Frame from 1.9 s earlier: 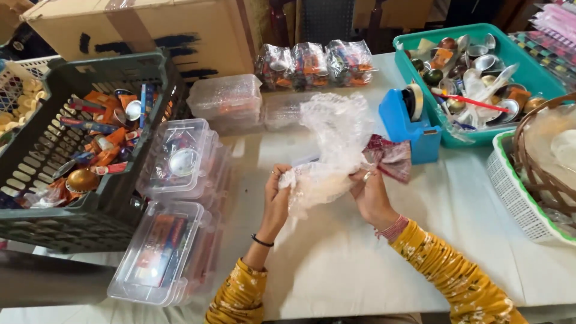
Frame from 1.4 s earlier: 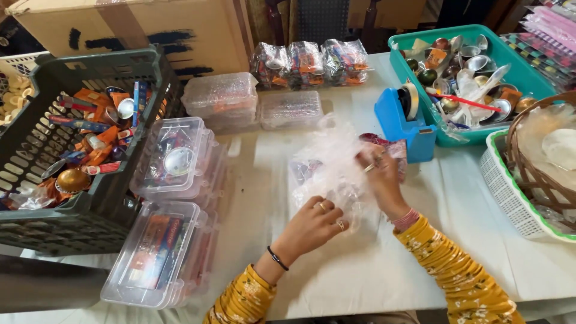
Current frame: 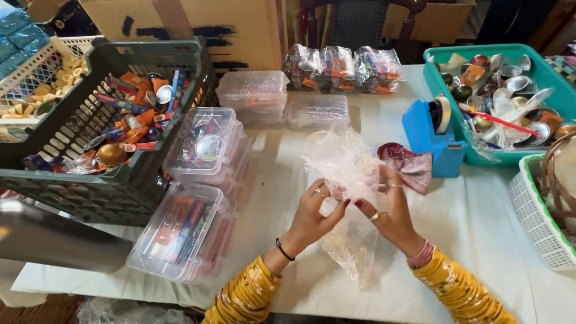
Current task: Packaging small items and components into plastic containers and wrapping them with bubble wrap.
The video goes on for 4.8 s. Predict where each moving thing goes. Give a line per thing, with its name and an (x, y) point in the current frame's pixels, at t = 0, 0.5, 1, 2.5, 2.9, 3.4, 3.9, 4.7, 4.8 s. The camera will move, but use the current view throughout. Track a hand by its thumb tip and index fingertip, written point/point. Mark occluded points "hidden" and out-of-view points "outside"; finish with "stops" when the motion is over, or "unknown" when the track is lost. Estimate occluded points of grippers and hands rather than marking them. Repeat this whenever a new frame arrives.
clear bubble wrap sheet: (347, 216) (338, 208) (339, 214) (342, 224) (338, 231) (325, 216) (351, 209) (361, 181) (376, 164)
small bubble wrap piece: (342, 164) (358, 159) (357, 175) (371, 159) (343, 173) (66, 56) (130, 152) stops
whitish crumpled bubble wrap piece: hidden hidden hidden hidden hidden (323, 203) (347, 213) (346, 201) (356, 186)
left hand: (346, 203)/(338, 197) (317, 186)/(321, 174) (304, 180)/(307, 174) (305, 190)/(305, 152) (324, 212)/(328, 180) (59, 107)/(70, 96) (307, 160)/(294, 135) (327, 184)/(320, 169) (321, 176)/(316, 161)
right hand: (356, 202)/(373, 168) (406, 172)/(411, 156) (437, 169)/(400, 155) (436, 157)/(428, 150) (372, 207)/(362, 195) (361, 191)/(366, 177) (390, 177)/(397, 166) (396, 175)/(395, 162) (410, 165)/(415, 154)

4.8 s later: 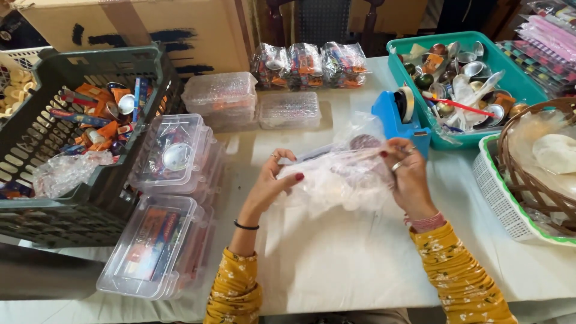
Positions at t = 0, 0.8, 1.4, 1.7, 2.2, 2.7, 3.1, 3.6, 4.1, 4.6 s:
small clear plastic box of items: (322, 166) (322, 166) (322, 166) (322, 166) (322, 166) (322, 166) (322, 166) (322, 166) (322, 166) (347, 135)
clear bubble wrap sheet: (351, 157) (388, 137) (386, 143) (355, 169) (311, 161) (304, 167) (305, 171) (308, 177) (288, 175) (274, 174)
whitish crumpled bubble wrap piece: (333, 182) (13, 104) (71, 161) stops
left hand: (298, 175)/(292, 160) (106, 149)/(91, 141) (231, 147)/(204, 131) (314, 172)/(316, 151) (264, 171)/(270, 165) (259, 172)/(250, 155) (334, 206)/(318, 163) (288, 167)/(272, 154) (309, 180)/(315, 160) (315, 188)/(307, 162)
right hand: (384, 155)/(388, 144) (431, 133)/(443, 125) (417, 144)/(449, 126) (361, 190)/(350, 175) (331, 200)/(337, 175) (338, 205)/(338, 174) (352, 191)/(342, 181) (348, 203)/(342, 197) (352, 182)/(367, 163) (385, 158)/(384, 146)

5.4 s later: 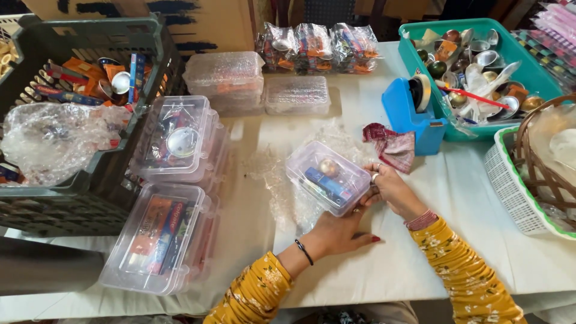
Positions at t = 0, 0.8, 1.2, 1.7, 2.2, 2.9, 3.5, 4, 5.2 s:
small clear plastic box of items: (328, 176) (333, 181) (346, 170) (352, 167) (355, 167) (356, 168) (344, 167) (345, 176) (345, 171)
clear bubble wrap sheet: (306, 184) (322, 187) (336, 175) (337, 185) (338, 184) (343, 182) (340, 187) (335, 189) (332, 167)
left hand: (376, 243)/(366, 203) (292, 167)/(290, 149) (299, 196)/(291, 201) (296, 172)/(303, 148) (291, 163)/(299, 156) (305, 172)/(304, 144) (334, 205)/(299, 163) (339, 243)/(337, 218) (313, 164)/(316, 156)
right hand: (369, 177)/(361, 174) (340, 210)/(341, 172) (359, 197)/(353, 159) (366, 199)/(358, 157) (369, 198)/(361, 157) (369, 199)/(361, 157) (354, 196)/(355, 153) (354, 204)/(347, 163) (353, 198)/(348, 171)

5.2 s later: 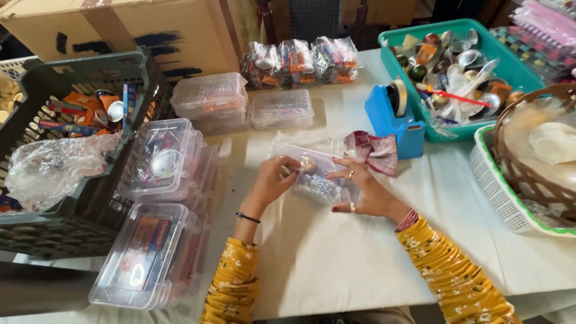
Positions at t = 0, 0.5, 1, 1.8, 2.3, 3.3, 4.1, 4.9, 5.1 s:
small clear plastic box of items: (319, 176) (318, 174) (315, 198) (314, 197) (316, 199) (312, 203) (308, 203) (305, 206) (306, 207)
clear bubble wrap sheet: (315, 173) (316, 176) (308, 193) (311, 192) (315, 193) (311, 205) (305, 203) (301, 205) (302, 207)
left hand: (296, 171)/(298, 164) (298, 170)/(298, 164) (299, 196)/(296, 192) (302, 189)/(294, 181) (288, 165)/(272, 145) (294, 188)/(298, 184) (303, 212)/(300, 191) stops
right hand: (337, 202)/(330, 176) (340, 171)/(336, 159) (339, 215)/(328, 202) (332, 205)/(327, 185) (335, 203)/(326, 188) (330, 209)/(315, 198) (319, 200)/(320, 169) (317, 207)/(313, 203) (317, 210)/(314, 206)

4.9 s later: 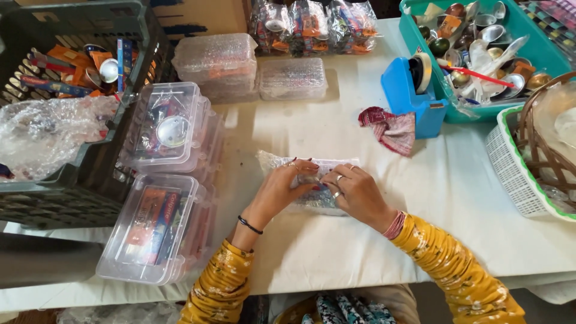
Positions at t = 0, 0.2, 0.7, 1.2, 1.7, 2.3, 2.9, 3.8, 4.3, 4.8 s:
left hand: (315, 188)/(314, 167) (314, 186)/(313, 169) (308, 189)/(304, 175) (311, 203)/(303, 192) (312, 193)/(309, 186) (312, 184)/(308, 181) (311, 185)/(309, 163) (306, 178)/(311, 168) (304, 180)/(315, 173) (302, 182)/(313, 176)
right hand: (329, 186)/(325, 182) (329, 189)/(326, 184) (320, 217)/(324, 191) (322, 209)/(324, 189) (325, 190)/(323, 182) (326, 189)/(325, 185) (321, 219)/(321, 189) (339, 193)/(320, 171) (348, 185)/(339, 160) (438, 99)/(439, 101)

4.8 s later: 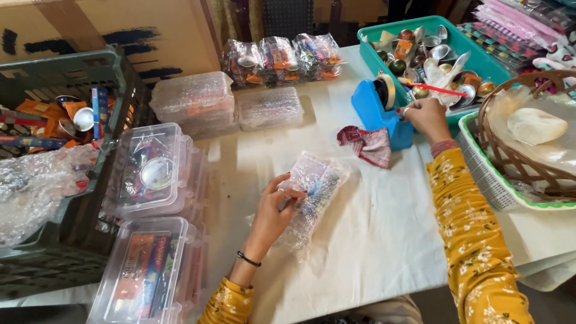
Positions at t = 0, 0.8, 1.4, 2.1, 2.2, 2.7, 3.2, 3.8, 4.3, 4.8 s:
small clear plastic box of items: (308, 193) (309, 190) (306, 192) (306, 191) (306, 191) (310, 189) (310, 162) (332, 164) (339, 172) (333, 172)
clear bubble wrap sheet: (307, 200) (308, 196) (305, 199) (305, 198) (305, 198) (308, 195) (311, 170) (333, 173) (339, 178) (336, 178)
left hand: (292, 201)/(302, 194) (292, 198)/(302, 191) (293, 199)/(304, 191) (294, 199)/(304, 190) (293, 198)/(303, 190) (297, 192)/(285, 173) (311, 167)/(295, 143) (331, 161)/(332, 143) (328, 168)/(329, 152) (320, 171)/(321, 156)
right hand: (404, 111)/(404, 113) (382, 162)/(372, 159) (315, 181)/(325, 184) (332, 192)/(340, 191) (333, 193)/(324, 181) (346, 194)/(345, 186) (325, 175)/(343, 134) (343, 159)/(353, 129) (340, 171)/(348, 138) (372, 187)/(367, 132)

